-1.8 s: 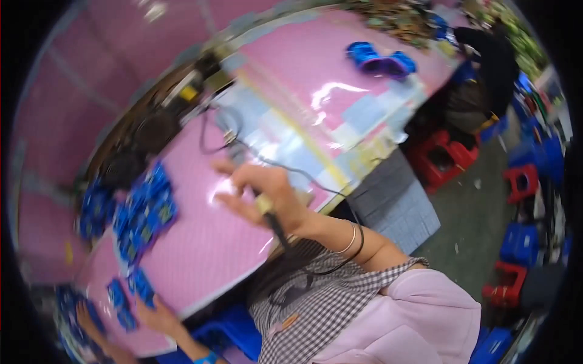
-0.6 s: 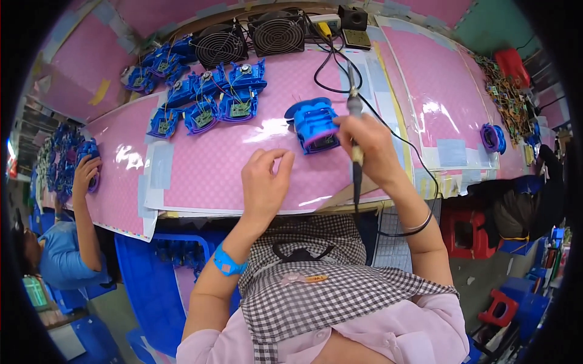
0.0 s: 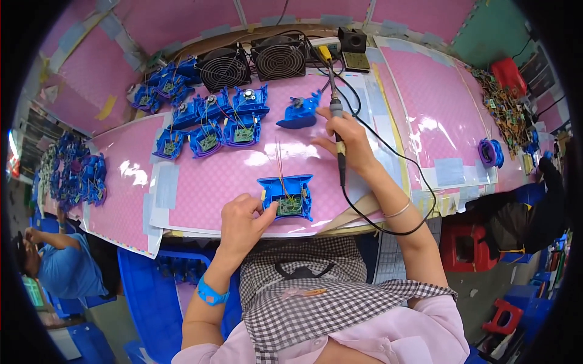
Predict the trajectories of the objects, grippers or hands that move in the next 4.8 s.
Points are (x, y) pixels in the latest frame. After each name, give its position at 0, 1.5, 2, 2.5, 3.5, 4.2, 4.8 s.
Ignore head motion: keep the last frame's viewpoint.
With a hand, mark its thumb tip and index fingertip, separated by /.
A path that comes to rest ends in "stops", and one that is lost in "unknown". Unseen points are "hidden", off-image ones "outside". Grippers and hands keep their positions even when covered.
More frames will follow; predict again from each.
soldering iron: (339, 132) (365, 189) (388, 182) (377, 181) stops
blue plastic shell with speaker: (301, 112) (306, 158) stops
blue plastic shell with circuit board: (287, 198) (305, 201) stops
left hand: (275, 206)/(259, 214) (291, 169)/(292, 165) (300, 171)/(303, 163) (307, 168)/(308, 157) (293, 163)/(284, 162) (305, 171)/(304, 164) (306, 171)/(305, 165)
right hand: (317, 141)/(335, 132) (351, 184)/(344, 176) (371, 176)/(367, 169) (359, 175)/(355, 168) stops

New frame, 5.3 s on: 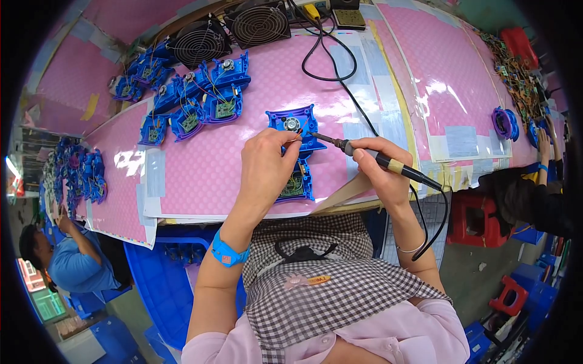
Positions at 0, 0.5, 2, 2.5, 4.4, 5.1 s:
soldering iron: (380, 159) (391, 159) (365, 163) (424, 141) (502, 118) (476, 103)
blue plastic shell with speaker: (502, 124) (502, 124) (502, 124) (502, 124) (507, 109) (477, 69)
blue plastic shell with circuit board: (510, 125) (510, 125) (510, 125) (510, 125) (511, 113) (488, 81)
left hand: (296, 143)/(294, 137) (296, 143)/(294, 138) (288, 141)/(285, 137) (287, 136)/(284, 133) (89, 200)/(103, 200) (216, 177)/(238, 178)
right hand: (357, 152)/(354, 142) (373, 150)/(370, 138) (344, 156)/(341, 146) (422, 132)/(414, 120) (495, 107)/(498, 102) (471, 90)/(478, 88)

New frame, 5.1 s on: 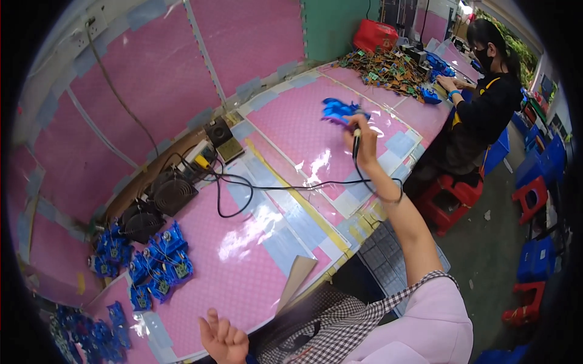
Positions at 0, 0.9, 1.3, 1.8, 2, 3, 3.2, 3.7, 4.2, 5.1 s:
soldering iron: (357, 136) (349, 132) (284, 242) (294, 163) (277, 238) (292, 268) (290, 266) (289, 271) (290, 275) (292, 256)
blue plastic shell with speaker: (339, 111) (264, 157) (264, 157) (266, 169) (228, 242) (231, 272) stops
blue plastic shell with circuit board: (351, 113) (335, 124) (247, 237) (243, 264) (235, 288) (251, 304) stops
left hand: (198, 318)/(211, 314) (226, 249)/(242, 258) (243, 282)/(244, 287) (239, 277)/(235, 288) (234, 302)/(232, 309) (221, 290)/(220, 284) (221, 287)/(220, 284) (222, 288)/(221, 285) (224, 287)/(223, 283) (237, 277)/(232, 269)
right hand: (347, 131)/(351, 124) (343, 132)/(345, 131) (269, 246)/(278, 237) (281, 164)/(286, 162) (257, 238)/(266, 239) (276, 272)/(270, 267) (273, 271)/(267, 266) (273, 277)/(265, 268) (274, 279)/(268, 270) (274, 262)/(269, 257)

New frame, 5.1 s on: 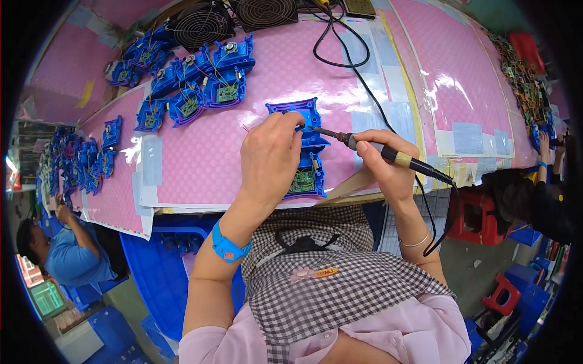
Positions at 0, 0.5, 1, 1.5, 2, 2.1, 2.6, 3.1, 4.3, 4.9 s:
soldering iron: (384, 152) (392, 152) (390, 150) (386, 151) (387, 153) (384, 152) (387, 155) (387, 157) (392, 159) (373, 157)
left hand: (297, 134)/(299, 121) (246, 133)/(245, 129) (258, 148)/(253, 152) (268, 137)/(260, 136) (298, 139)/(296, 132) (298, 139)/(297, 132) (300, 139)/(298, 133) (300, 139)/(297, 133) (259, 159)/(256, 156) (283, 131)/(280, 126)
right hand: (360, 145)/(357, 135) (369, 143)/(365, 133) (369, 143)/(366, 133) (364, 142)/(362, 134) (361, 144)/(359, 135) (360, 144)/(358, 135) (362, 147)/(360, 136) (362, 148)/(360, 138) (369, 149)/(366, 137) (348, 149)/(345, 137)

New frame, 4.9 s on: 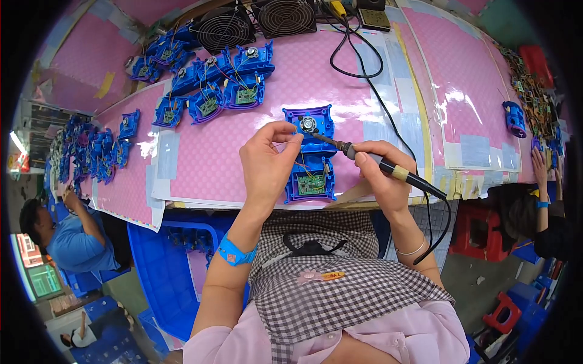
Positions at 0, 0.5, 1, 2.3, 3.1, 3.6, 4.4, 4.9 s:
soldering iron: (383, 164) (395, 161) (406, 158) (465, 143) (460, 132) (485, 150) (429, 118) (388, 102)
blue plastic shell with speaker: (310, 128) (310, 128) (310, 128) (310, 128) (142, 158) (142, 126) (140, 108) (140, 108)
blue plastic shell with circuit board: (310, 180) (310, 180) (310, 180) (310, 180) (137, 183) (135, 168) (132, 137) (132, 137)
blue plastic shell with speaker: (511, 119) (511, 119) (511, 119) (511, 119) (511, 119) (511, 119) (440, 95) (353, 84)
blue plastic shell with circuit board: (518, 120) (518, 120) (518, 120) (518, 120) (518, 120) (518, 120) (444, 100) (365, 93)
left hand: (298, 135)/(295, 130) (296, 143)/(297, 137) (296, 141)/(297, 135) (312, 159)/(295, 149) (145, 170)/(143, 168) (140, 135)/(137, 136) (130, 162)/(143, 165) (272, 167)/(282, 174)

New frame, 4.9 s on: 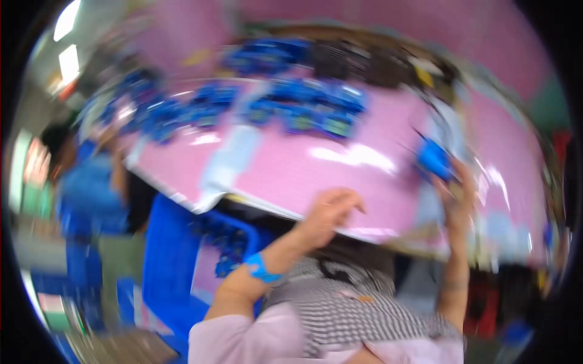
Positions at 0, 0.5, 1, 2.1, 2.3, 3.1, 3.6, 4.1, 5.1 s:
soldering iron: (453, 177) (458, 160) (431, 144) (460, 231) (441, 230) (433, 229) (451, 227) stops
blue plastic shell with speaker: (432, 155) (412, 111) (414, 114) (398, 176) stops
blue plastic shell with circuit board: (437, 165) (419, 174) (402, 177) (391, 213) stops
left hand: (356, 198)/(360, 206) (409, 175)/(389, 178) (390, 175)/(372, 179) (349, 163)/(356, 163) (376, 175)/(382, 171) (383, 176)/(386, 172) (391, 183)/(395, 177) (396, 183)/(401, 174) (382, 172)/(378, 165)
right hand: (440, 177)/(455, 160) (443, 139)/(455, 146) (415, 138)/(429, 134) (456, 223)/(450, 210) (430, 219)/(429, 210) (422, 217)/(423, 208) (441, 214)/(439, 208) (434, 214)/(433, 206) (435, 214)/(434, 206)

